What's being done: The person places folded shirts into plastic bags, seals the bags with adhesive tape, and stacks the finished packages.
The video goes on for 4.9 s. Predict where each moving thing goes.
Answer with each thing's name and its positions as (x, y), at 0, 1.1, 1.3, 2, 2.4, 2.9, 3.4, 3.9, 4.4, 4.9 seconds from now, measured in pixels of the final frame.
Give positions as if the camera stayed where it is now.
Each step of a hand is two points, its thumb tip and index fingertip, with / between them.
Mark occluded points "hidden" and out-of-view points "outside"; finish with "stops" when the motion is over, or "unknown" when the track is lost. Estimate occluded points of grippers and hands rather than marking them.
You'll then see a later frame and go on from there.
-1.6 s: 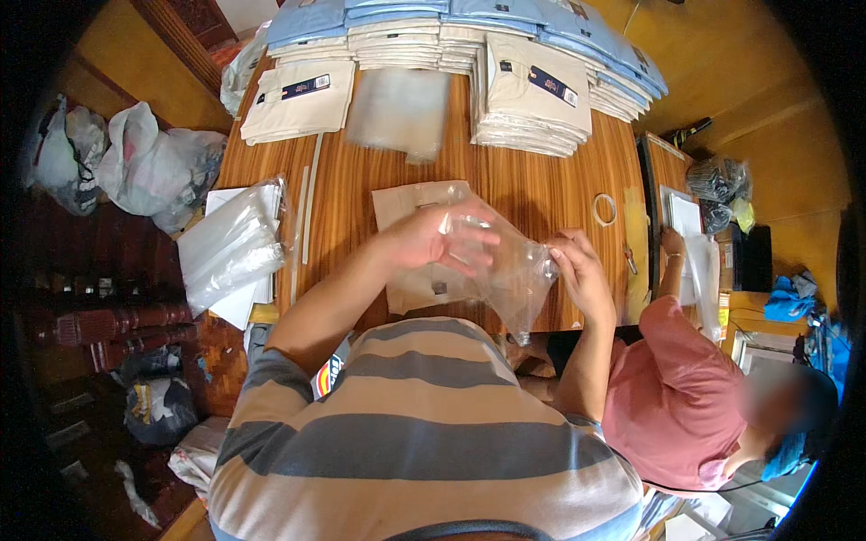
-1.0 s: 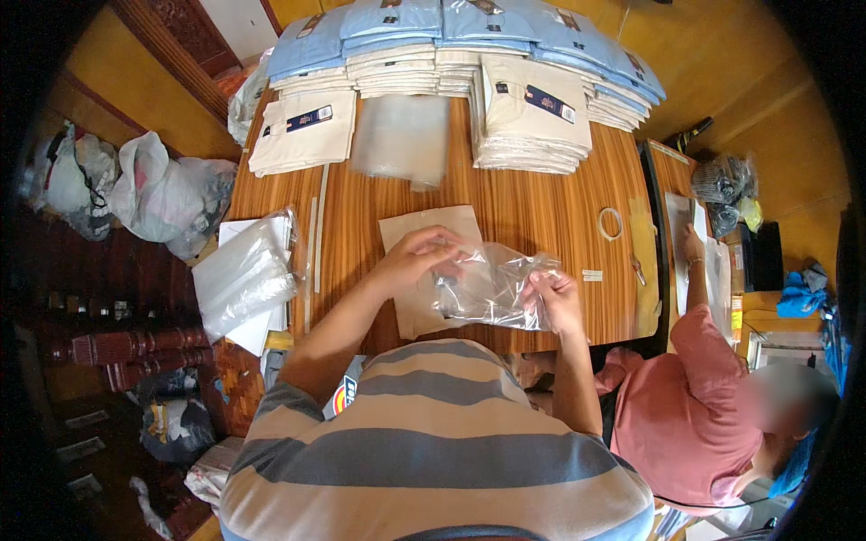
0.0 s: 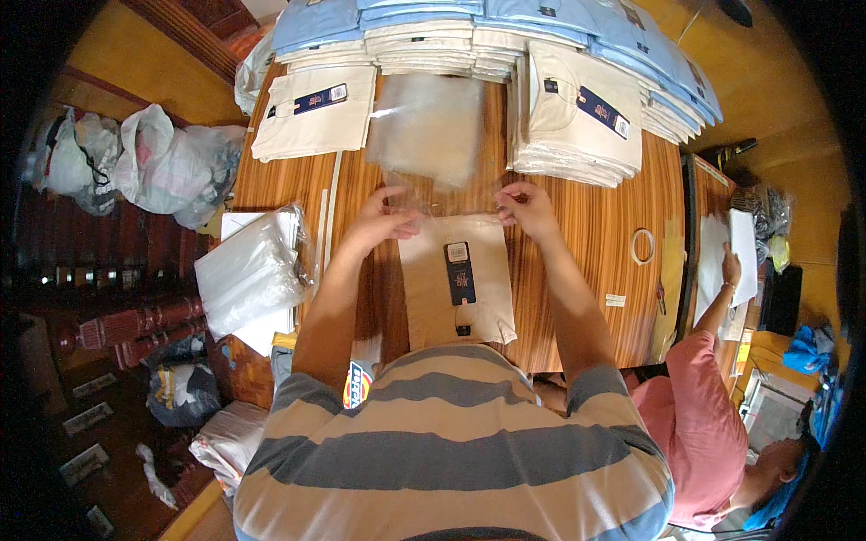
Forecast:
clear plastic bag: (447, 176) (443, 192) (446, 196) (437, 201) (439, 201) (437, 200) (439, 198) (438, 195) (435, 205) (433, 206)
left hand: (414, 204)/(408, 195) (398, 229)/(395, 227) (399, 234)/(396, 232) (387, 243)/(386, 238) (393, 239)/(392, 231) (385, 238)/(388, 238) (392, 249)/(390, 240) (396, 223)/(394, 225) (385, 239)/(391, 244) (384, 233)/(390, 243)
right hand: (497, 195)/(498, 195) (500, 219)/(502, 216) (500, 230)/(503, 223) (491, 236)/(497, 227) (491, 239)/(498, 229) (492, 240)/(497, 228) (493, 239)/(499, 224) (492, 240)/(496, 222) stops

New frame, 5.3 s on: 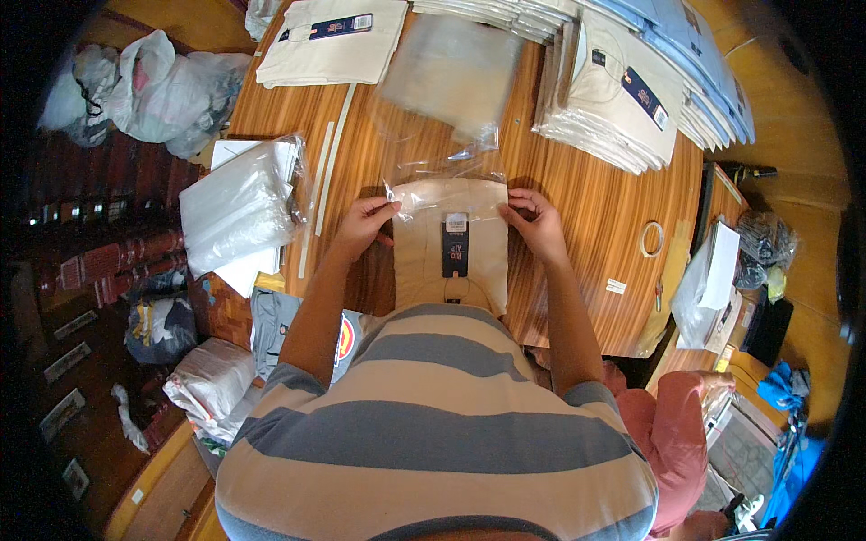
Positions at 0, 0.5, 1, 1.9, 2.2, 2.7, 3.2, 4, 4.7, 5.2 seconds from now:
clear plastic bag: (445, 161) (457, 153) (456, 138) (446, 147) (437, 204) (460, 287) (464, 281) (464, 230) (466, 142) (460, 139)
left hand: (397, 203)/(403, 207) (403, 177)/(394, 166) (407, 149)/(402, 143) (413, 149)/(414, 152) (407, 161)/(416, 182) (459, 290)/(435, 208) (393, 263)/(386, 237) (436, 208)/(474, 193) (411, 136)/(419, 138) (406, 152)/(404, 160)
right hand: (503, 210)/(509, 195) (510, 200)/(520, 192) (499, 164)/(509, 160) (522, 186)/(554, 169) (501, 222)/(516, 220) (537, 236)/(527, 228) (552, 262)/(560, 246) (516, 247)/(511, 227) (513, 161)/(514, 154) (501, 171)/(508, 163)

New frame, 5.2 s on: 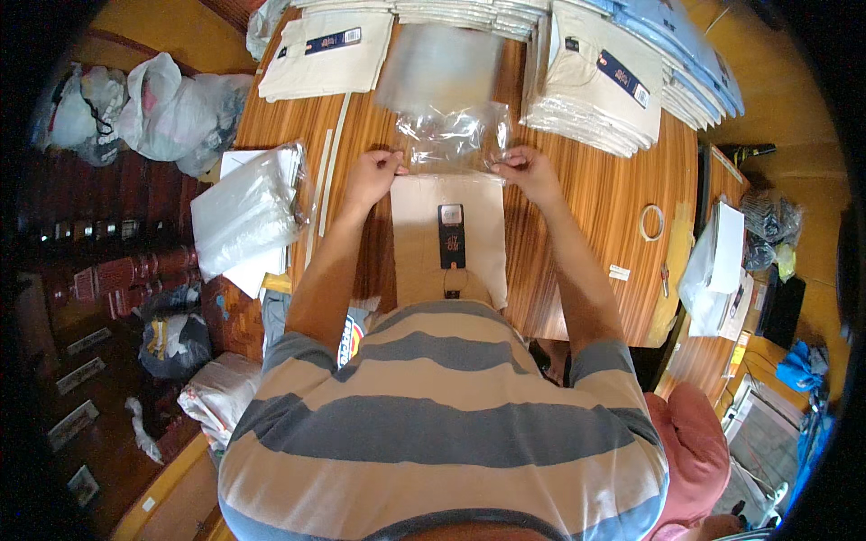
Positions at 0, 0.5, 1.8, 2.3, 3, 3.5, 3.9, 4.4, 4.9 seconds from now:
clear plastic bag: (453, 139) (448, 145) (451, 196) (454, 215) (456, 222) (453, 209) (452, 238) (458, 281) (473, 251)
folded cream shirt with navy tag: (449, 241) (450, 242) (455, 242) (456, 243) (457, 237) (453, 215) (451, 238) (456, 271) (475, 275)
left hand: (403, 155)/(402, 163) (389, 180)/(395, 182) (408, 244)/(402, 234) (415, 264)/(411, 258) (468, 286)/(466, 270) (504, 301)/(506, 288) (427, 316)/(452, 282) (417, 296)/(438, 290) (456, 196)/(444, 157)
right hand: (496, 167)/(502, 160) (501, 178)/(504, 165) (509, 248)/(520, 218) (517, 262)/(519, 257) (520, 286)/(521, 286) (504, 238)/(487, 240) (489, 288)/(483, 287) (531, 329)/(536, 319) (529, 231)/(526, 229)

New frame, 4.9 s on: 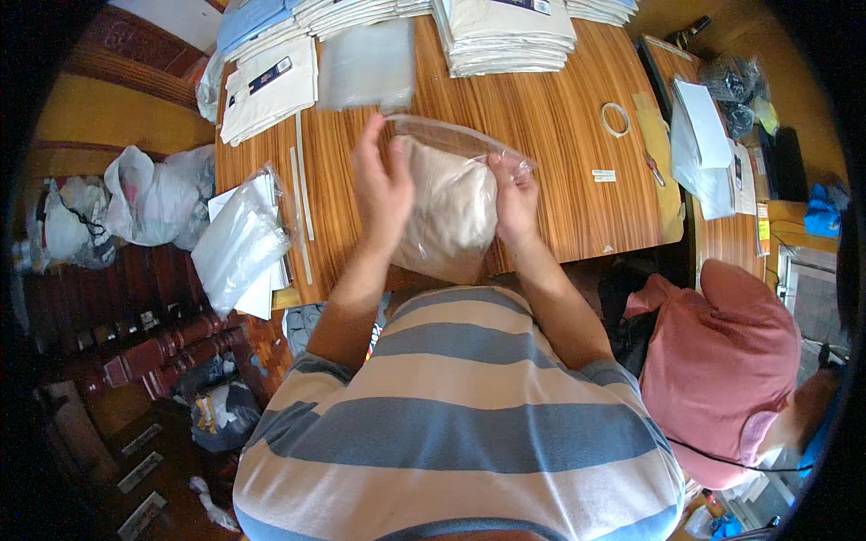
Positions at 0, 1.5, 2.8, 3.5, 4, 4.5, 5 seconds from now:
clear plastic bag: (447, 196) (431, 179) (435, 176) stops
folded cream shirt with navy tag: (447, 206) (425, 174) (431, 172) stops
left hand: (406, 148)/(384, 121) (507, 205)/(511, 184) (508, 216)/(518, 189) (517, 218)/(531, 186) (517, 214)/(534, 189) (518, 211)/(534, 187) (506, 214)/(527, 190)
right hand: (494, 163)/(492, 164) (534, 192)/(525, 184) (527, 216)/(523, 210) (530, 238)/(521, 225) (535, 253)/(527, 246) (512, 263)/(504, 252) (493, 269)/(494, 261)

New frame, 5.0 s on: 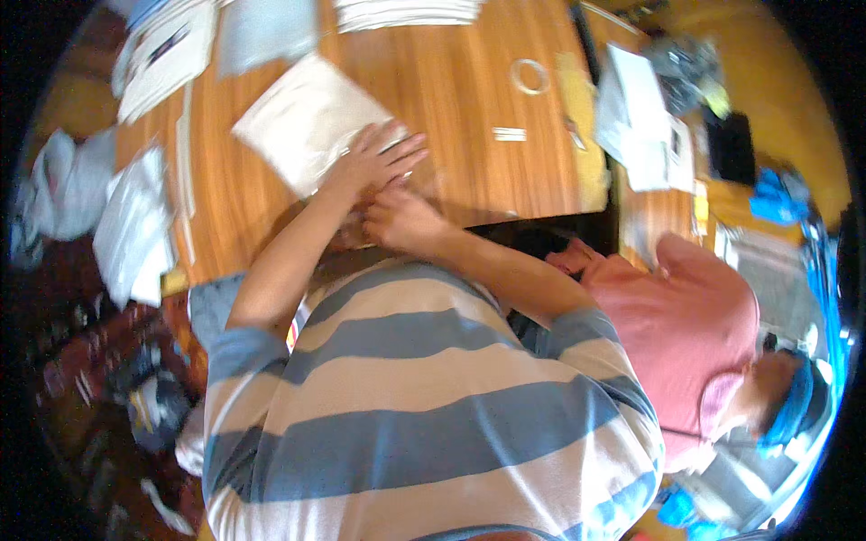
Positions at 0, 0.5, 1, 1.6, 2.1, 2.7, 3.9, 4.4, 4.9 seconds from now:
clear plastic bag: (325, 135) (325, 132) (325, 131) (332, 145) (338, 157) (331, 141) (328, 142) (328, 140) (335, 134)
folded cream shirt with navy tag: (321, 131) (321, 128) (321, 127) (327, 138) (336, 151) (331, 141) (328, 142) (328, 140) (335, 134)
left hand: (400, 177)/(425, 150) (404, 183)/(426, 153) (411, 182)/(432, 153) (359, 250)/(367, 224) (346, 266)/(351, 254) (285, 178)/(299, 188) (284, 176)/(282, 178) (292, 174)/(287, 182) (349, 171)/(343, 136)
right hand: (380, 238)/(382, 229) (389, 256)/(388, 245) (386, 259)/(379, 253) (453, 234)/(426, 196) (442, 236)/(431, 228) (393, 123)/(398, 132) (398, 118)/(403, 136) (389, 117)/(396, 129) (394, 113)/(403, 119)

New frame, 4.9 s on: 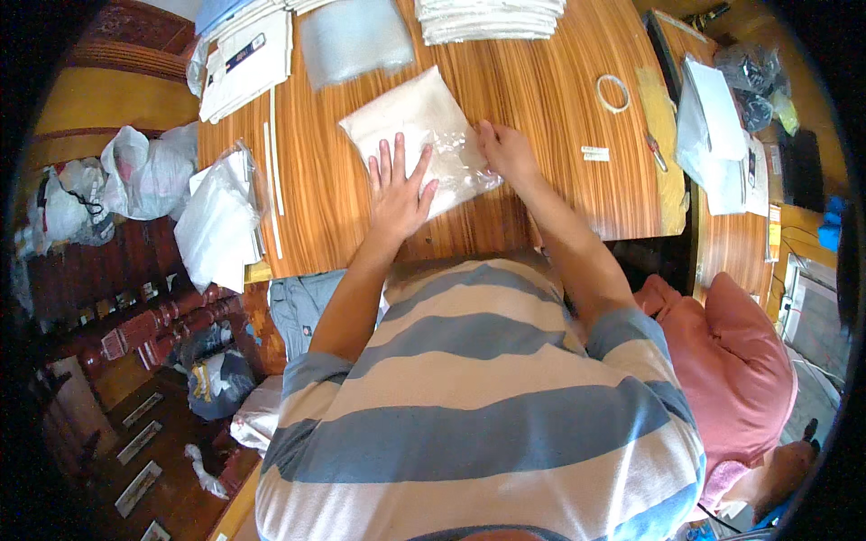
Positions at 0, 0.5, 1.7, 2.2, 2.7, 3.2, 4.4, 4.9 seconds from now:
clear plastic bag: (419, 146) (421, 142) (431, 174) (433, 178) (431, 178) (433, 166) (438, 178) (433, 202)
folded cream shirt with navy tag: (419, 146) (421, 142) (431, 174) (433, 178) (431, 178) (433, 166) (438, 178) (433, 202)
left hand: (434, 183)/(427, 149) (442, 188)/(439, 152) (437, 188)/(431, 146) (436, 193)/(431, 156) (434, 187)/(429, 150) (437, 178)/(430, 133) (395, 205)/(390, 177) (359, 181)/(364, 166)
right hand: (476, 127)/(485, 132) (455, 136)/(483, 109) (422, 183)/(445, 140) (421, 187)/(442, 145) unknown

